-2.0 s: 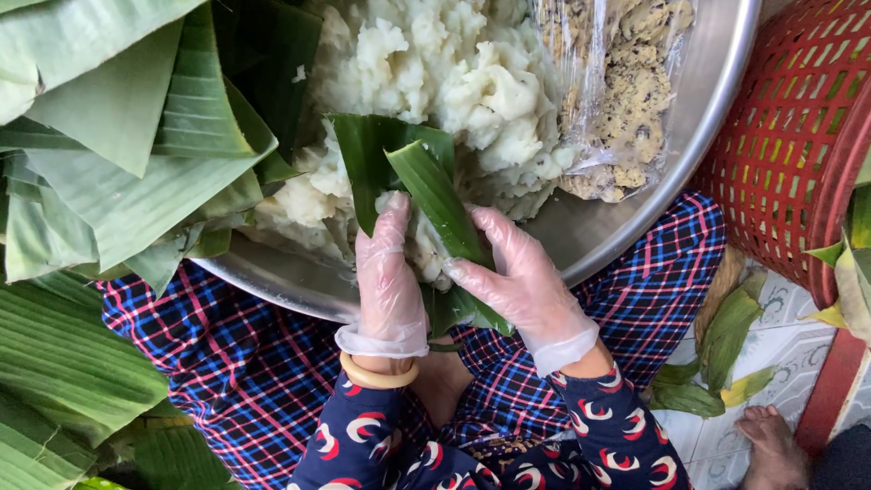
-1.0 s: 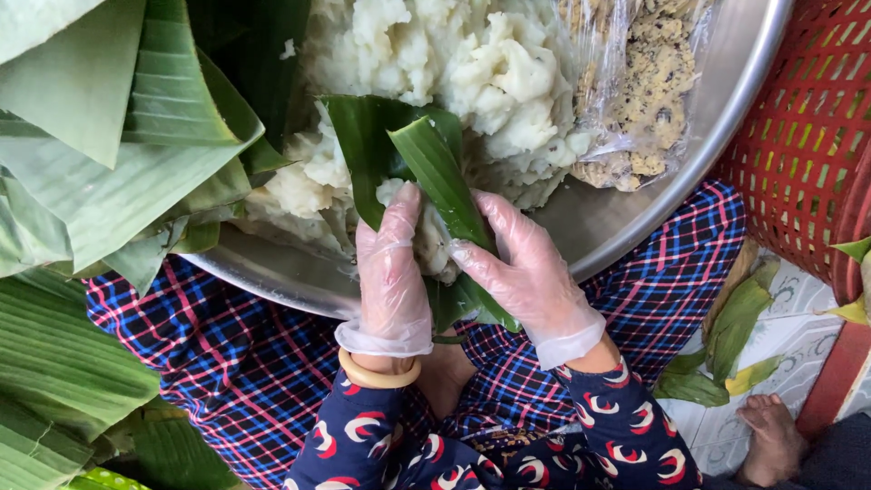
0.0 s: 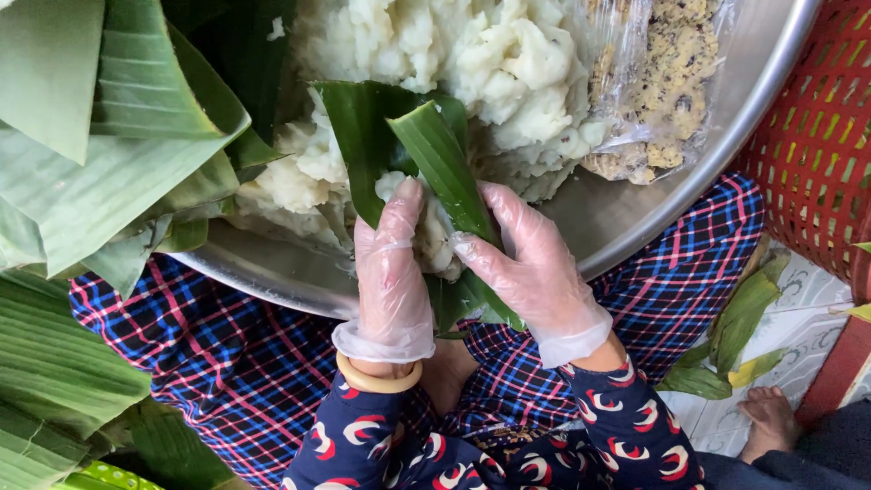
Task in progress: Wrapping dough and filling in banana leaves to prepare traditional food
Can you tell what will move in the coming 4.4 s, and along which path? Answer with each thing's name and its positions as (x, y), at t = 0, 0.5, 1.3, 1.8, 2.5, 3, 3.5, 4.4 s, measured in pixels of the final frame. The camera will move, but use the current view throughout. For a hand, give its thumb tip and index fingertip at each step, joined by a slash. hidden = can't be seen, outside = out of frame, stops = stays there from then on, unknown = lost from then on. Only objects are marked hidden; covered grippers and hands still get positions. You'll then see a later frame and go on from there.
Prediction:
narrow curled banana leaf strip: (450, 191) (451, 190) (450, 188) (451, 188) (479, 208) (497, 228) (475, 206) (470, 196)
left hand: (407, 176)/(407, 192) (408, 180)/(407, 194) (411, 185)/(408, 200) (414, 190)/(412, 197) (415, 191)/(415, 179) (414, 190)/(417, 162) (411, 189)/(444, 165) (383, 161)/(433, 183)
right hand: (451, 239)/(450, 193) (450, 236)/(447, 191) (453, 233)/(451, 190) (454, 232)/(453, 190) (496, 227)/(503, 179) (510, 282)/(496, 235) (474, 236)/(479, 217) (475, 229)/(478, 227)

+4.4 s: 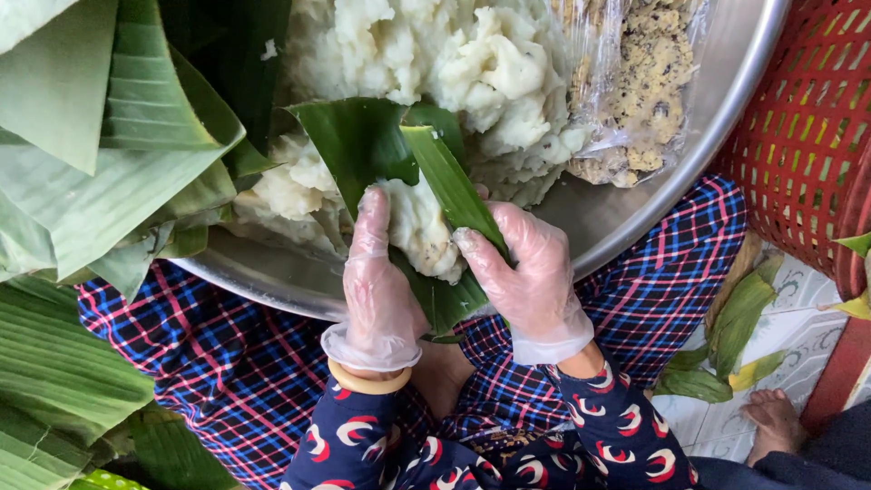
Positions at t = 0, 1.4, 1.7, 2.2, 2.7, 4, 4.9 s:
left hand: (373, 169)/(421, 189) (371, 170)/(404, 162) (376, 177)/(406, 165) (381, 174)/(401, 166) (386, 176)/(404, 165) (393, 182)/(406, 165) (400, 186)/(411, 166)

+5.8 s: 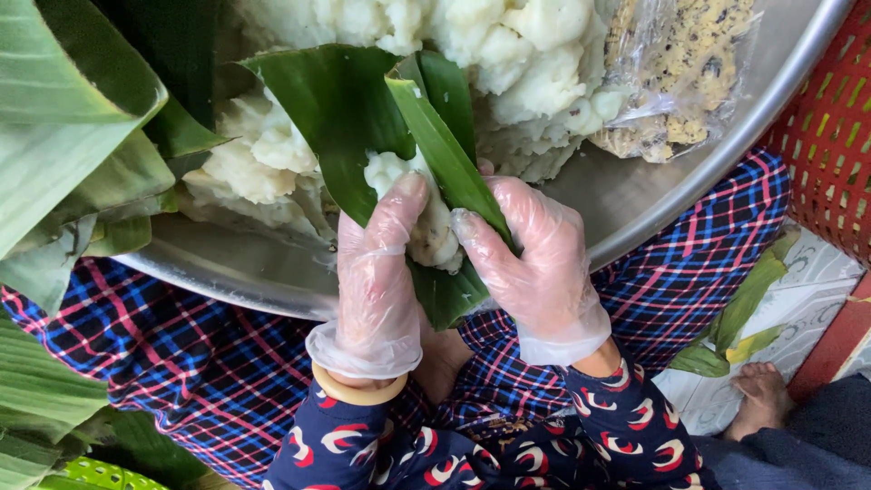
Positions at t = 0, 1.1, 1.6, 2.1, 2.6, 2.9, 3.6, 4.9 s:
wide banana leaf piece: (367, 132) (365, 132) (365, 133) (364, 131) (363, 133) (366, 134) (375, 132) (406, 126)
narrow curled banana leaf strip: (455, 173) (453, 170) (452, 169) (450, 168) (452, 171) (454, 168) (491, 181) (579, 102)
left hand: (397, 174)/(408, 138) (408, 181)/(414, 141) (412, 186)/(416, 141) (415, 182)/(412, 132) (414, 183)/(412, 139) (413, 183)/(414, 139) (410, 171)/(410, 173) (350, 172)/(408, 141)
right hand: (456, 213)/(464, 211) (458, 211)/(465, 211) (459, 212)/(465, 213) (461, 216)/(466, 202) (461, 216)/(465, 192) (469, 215)/(468, 193) (498, 221)/(487, 202) (428, 263)/(436, 193)

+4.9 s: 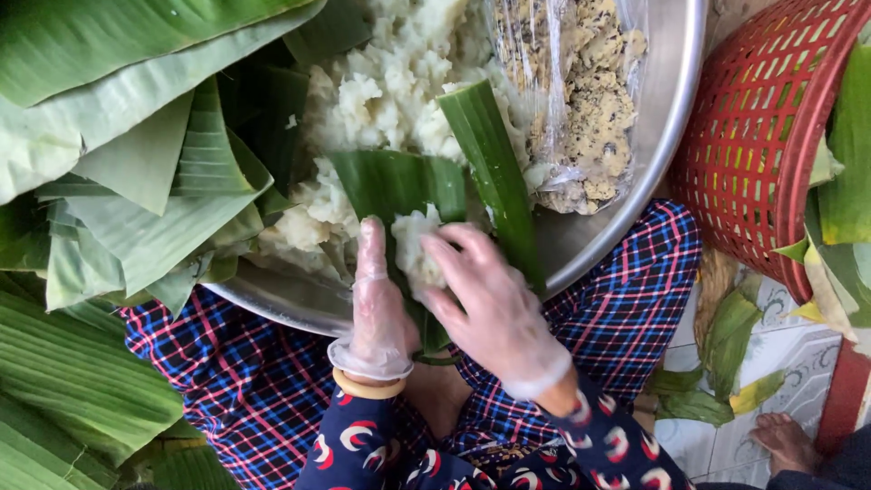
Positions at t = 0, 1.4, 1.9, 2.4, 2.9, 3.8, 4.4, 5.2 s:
left hand: (367, 226)/(407, 209) (403, 225)/(426, 240) (408, 215)/(403, 210) (389, 218)/(417, 223) (387, 221)/(408, 219) (391, 227)/(397, 226) (389, 230)/(396, 233) (390, 231)/(402, 238)
right hand: (424, 293)/(427, 241) (477, 347)/(466, 322) (454, 279)/(459, 227) (415, 249)/(417, 250) (417, 256)/(420, 257) (422, 256)/(420, 244) (421, 262)/(406, 242) (426, 257)/(407, 243)

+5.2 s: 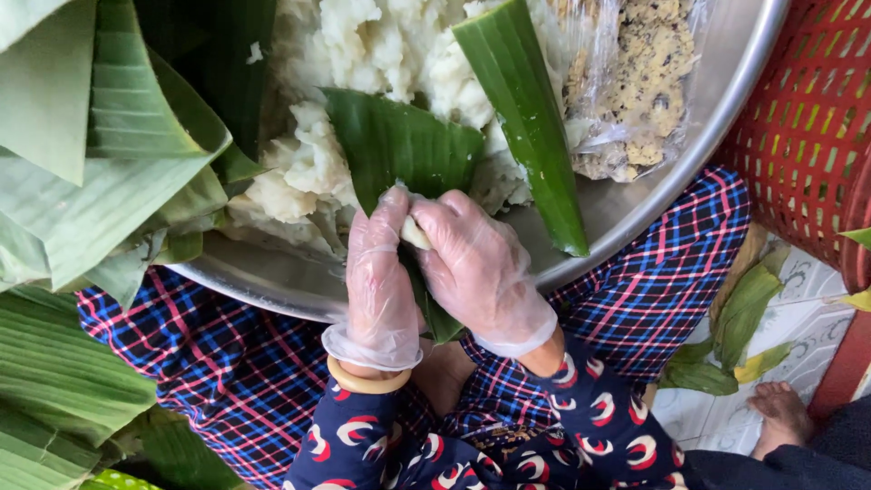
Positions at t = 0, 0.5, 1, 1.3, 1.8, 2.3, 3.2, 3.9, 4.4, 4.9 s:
wide banana leaf piece: (406, 163) (402, 167) (412, 162) (430, 213) (427, 244) (427, 244) (427, 244) (427, 244) (419, 248) (379, 195)
lump of white dough with filling: (415, 231) (439, 229) (433, 218) (505, 214) (608, 271) (380, 262) (437, 212) (439, 326) (525, 256) (401, 274)
left hand: (388, 200)/(402, 209) (391, 227)/(402, 193) (391, 195)/(374, 189) (398, 197)/(385, 185) (291, 400)/(207, 335) (379, 223)/(385, 207) (376, 187)/(436, 150) (361, 287)/(423, 203) (409, 246)/(375, 250) (354, 238)/(388, 190)
right hand: (430, 233)/(408, 217) (429, 266)/(429, 172) (442, 254)/(417, 202) (520, 198)/(521, 162) (641, 263)/(645, 202) (681, 60)/(663, 16) (524, 205)/(531, 160) (432, 352)/(423, 287) (511, 251)/(519, 219) (414, 290)/(368, 223)

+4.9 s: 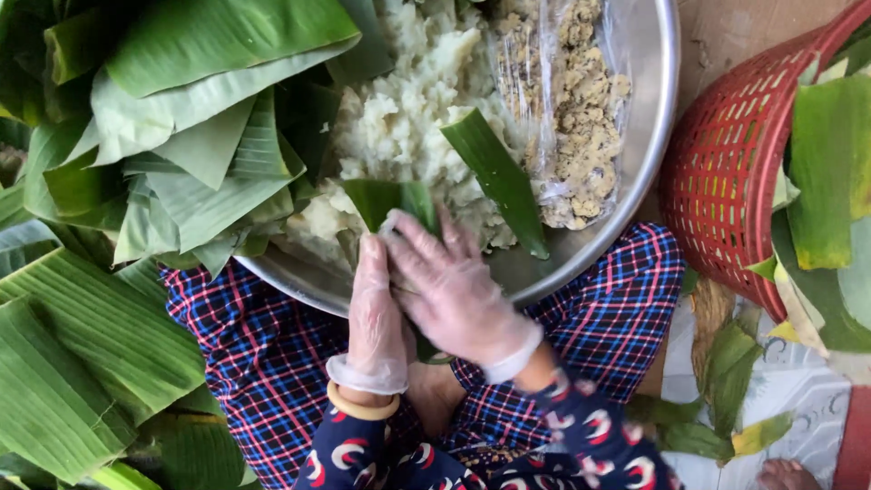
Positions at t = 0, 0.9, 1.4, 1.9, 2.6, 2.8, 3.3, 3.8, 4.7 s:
wide banana leaf piece: (388, 204) (393, 259) (409, 254) (374, 243) (394, 282) (361, 220) (380, 249) stops
narrow curled banana leaf strip: (497, 177) (497, 177) (504, 199) (435, 249) (418, 200) (413, 211) (438, 234) (423, 207) (434, 231)
lump of white dough with filling: (400, 272) (387, 268) (396, 254) (403, 265) (404, 251) stops
left hand: (369, 239)/(396, 215) (338, 238)/(369, 288) (366, 235)/(391, 237) (411, 245)/(402, 250) (352, 224)/(405, 217) (378, 230)/(406, 239) (324, 237)/(366, 230) (331, 236)/(378, 221) (336, 227)/(374, 213)
right hand: (409, 289)/(380, 230) (457, 298)/(457, 262) (494, 267)/(514, 248) (454, 261)/(466, 255) (409, 266)/(398, 239) (426, 304)/(399, 262) (485, 181)/(481, 172) (438, 255)/(428, 251) (453, 408)/(468, 384)

